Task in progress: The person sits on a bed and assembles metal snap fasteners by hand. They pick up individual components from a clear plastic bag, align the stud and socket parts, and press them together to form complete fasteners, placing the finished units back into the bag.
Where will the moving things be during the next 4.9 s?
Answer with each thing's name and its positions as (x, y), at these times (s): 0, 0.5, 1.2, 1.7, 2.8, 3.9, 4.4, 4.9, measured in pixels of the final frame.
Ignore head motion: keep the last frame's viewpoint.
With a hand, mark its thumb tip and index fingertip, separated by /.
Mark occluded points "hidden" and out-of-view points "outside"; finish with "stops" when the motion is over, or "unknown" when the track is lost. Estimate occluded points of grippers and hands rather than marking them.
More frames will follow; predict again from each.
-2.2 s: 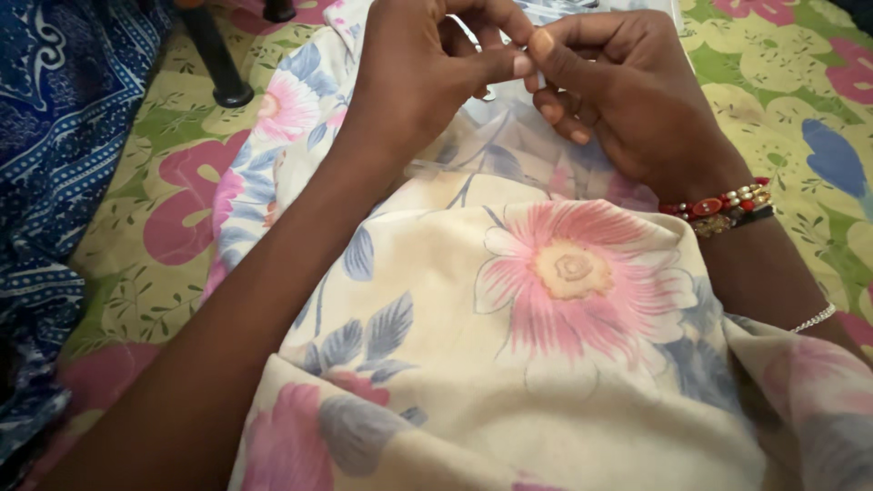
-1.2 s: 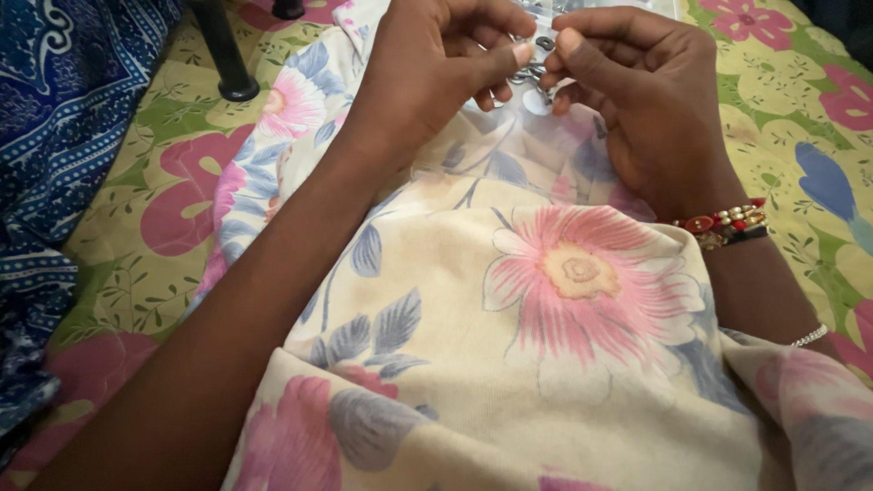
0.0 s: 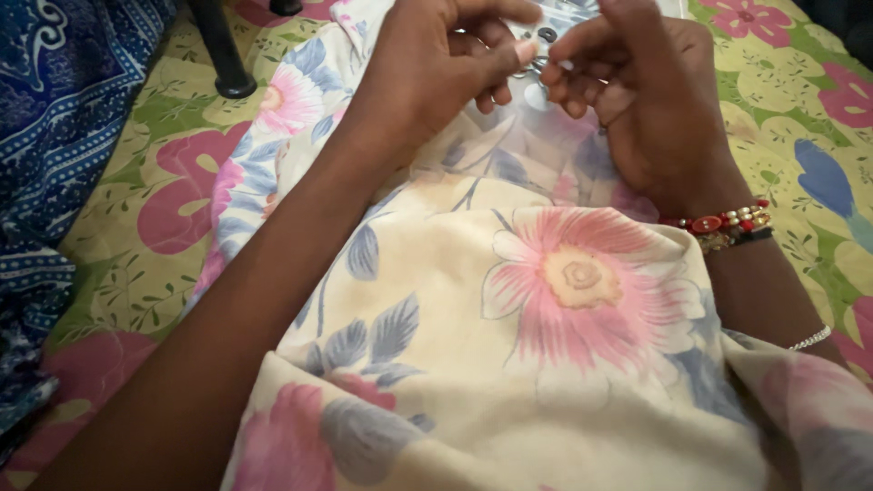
small metal screw: hidden hidden hidden (532, 56) (530, 49) (559, 9) hidden hidden
left hand: (529, 49)/(529, 37) (533, 39)/(528, 17) (533, 39)/(527, 58) (521, 49)/(514, 72) (512, 59)/(518, 72) (512, 25)/(526, 25) stops
right hand: outside/(575, 62) (608, 9)/(580, 9) (543, 37)/(526, 32) (543, 55)/(529, 45) (548, 59)/(541, 42) (602, 32)/(581, 58) (623, 5)/(611, 14) (654, 95)/(629, 89)

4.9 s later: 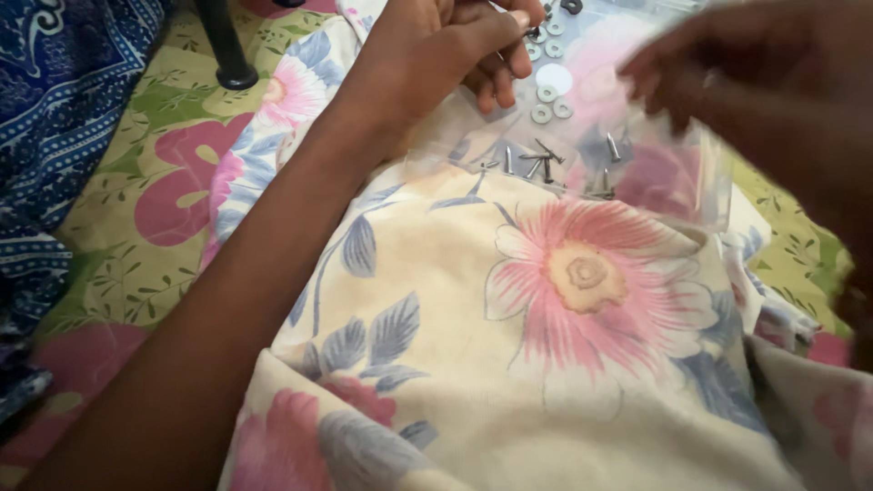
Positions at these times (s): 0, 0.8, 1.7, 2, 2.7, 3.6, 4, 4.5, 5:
dark metal screw: hidden hidden hidden hidden hidden hidden hidden (509, 66) (529, 35)
left hand: (514, 22)/(531, 20) (518, 22)/(533, 25) outside/(464, 0) outside/(464, 0) outside/(470, 6) outside/(475, 3) outside/(474, 7) (471, 2)/(482, 4) (502, 30)/(507, 13)
right hand: (662, 92)/(637, 86) (594, 183)/(565, 178) (546, 179)/(468, 168) (529, 177)/(472, 171) (537, 172)/(519, 147) (505, 66)/(531, 31) (516, 76)/(524, 43) (524, 77)/(526, 55) (540, 52)/(543, 25)

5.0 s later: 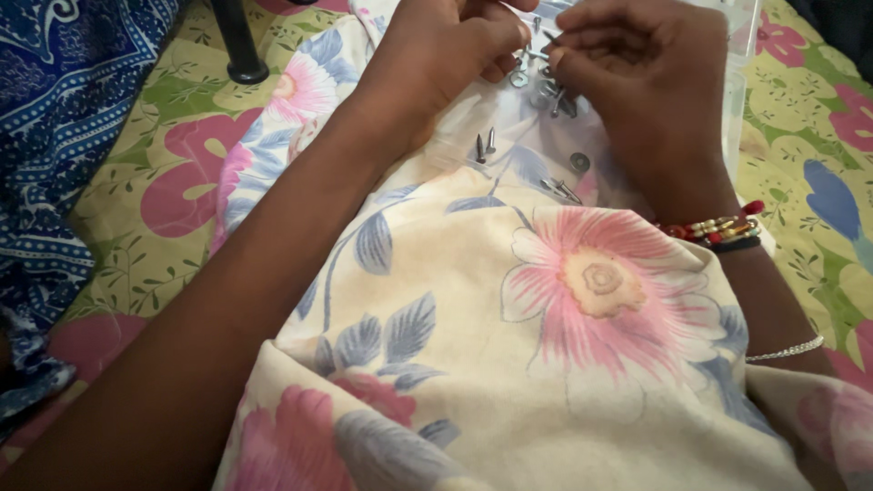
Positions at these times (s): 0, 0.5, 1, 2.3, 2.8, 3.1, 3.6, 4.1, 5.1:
dark metal screw: (550, 40) (571, 14) (582, 14) hidden hidden hidden hidden hidden hidden
left hand: (521, 34)/(527, 17) (542, 38)/(539, 35) (528, 26)/(521, 49) (533, 11)/(526, 47) (547, 33)/(533, 47) (550, 36)/(537, 50) (531, 29)/(523, 50) (525, 12)/(533, 37) outside/(513, 22)
right hand: (560, 57)/(564, 30) (574, 36)/(581, 14) (584, 30)/(591, 15) (641, 35)/(617, 18) (582, 39)/(579, 24) (566, 48)/(569, 26) (564, 51)/(556, 34) (641, 8)/(603, 25) (528, 94)/(534, 56)

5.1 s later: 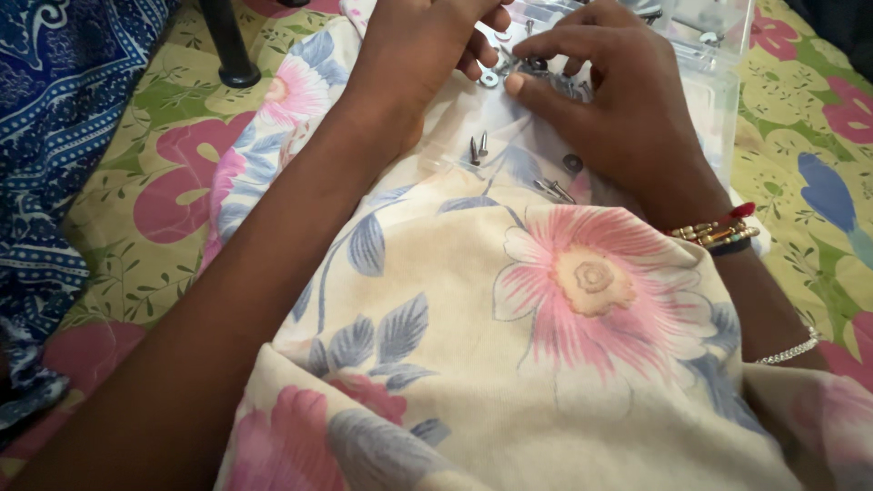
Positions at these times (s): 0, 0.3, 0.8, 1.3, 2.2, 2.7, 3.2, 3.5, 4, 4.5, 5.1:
bunch of metal screws and washers: hidden hidden (550, 89) (551, 82) (526, 12) (509, 37) (505, 44) (520, 53) stops
left hand: outside/(500, 17) outside/(500, 18) outside/(504, 17) outside/(507, 20) outside/(530, 24) outside/(532, 16) (524, 13)/(533, 21) (521, 30)/(523, 21) (523, 37)/(525, 28) stops
right hand: (516, 90)/(522, 52) (543, 79)/(541, 62) (541, 114)/(533, 73) (549, 97)/(546, 69) (552, 24)/(561, 7) (539, 28)/(532, 5) (543, 27)/outside (568, 8)/outside outside (632, 5)/(626, 5) outside/(625, 36)

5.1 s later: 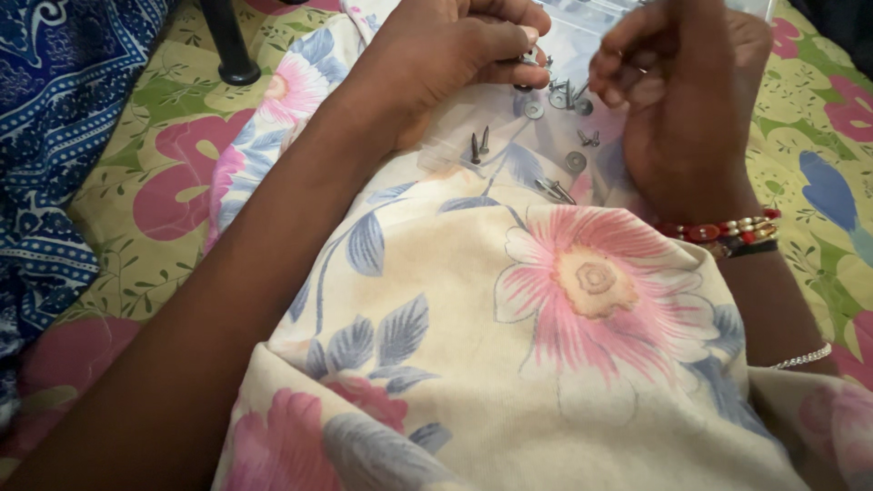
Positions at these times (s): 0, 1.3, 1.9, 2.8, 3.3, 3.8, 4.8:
bunch of metal screws and washers: (528, 57) (531, 55) (528, 63) (522, 41) (524, 43) (521, 42) (523, 61)
left hand: (529, 38)/(534, 30) (531, 39)/(545, 23) (525, 44)/(536, 30) (521, 42)/(527, 13) stops
right hand: outside/(633, 39) (544, 55)/(546, 30) (539, 62)/(540, 41) (616, 20)/(604, 23) outside/(622, 17) (641, 1)/(626, 2) (571, 44)/(567, 34)

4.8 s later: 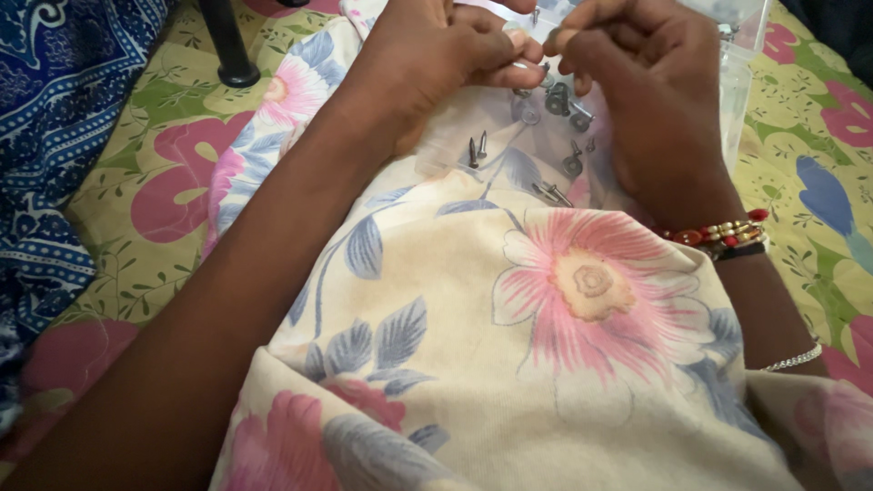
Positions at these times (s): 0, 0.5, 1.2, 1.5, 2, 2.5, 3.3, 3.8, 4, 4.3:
bunch of metal screws and washers: (520, 63) (516, 51) (517, 63) (516, 68) (520, 82) (519, 92) (514, 66) (517, 62) (519, 61) hidden
left hand: (520, 40)/(521, 18) (510, 29)/(508, 38) (516, 37)/(520, 48) (520, 40)/(522, 54) (524, 51)/(527, 59) (521, 64)/(533, 28) (513, 42)/(519, 52) (519, 34)/(523, 43) (519, 31)/(526, 43) (515, 48)/(512, 23)
right hand: (567, 46)/(564, 35) (608, 49)/(583, 41) (587, 17)/(573, 12) (573, 20)/(555, 16) (564, 33)/(537, 33) (553, 50)/(531, 49) (598, 10)/(570, 32) (605, 14)/(594, 23) (585, 26)/(568, 21) (529, 65)/(529, 32)

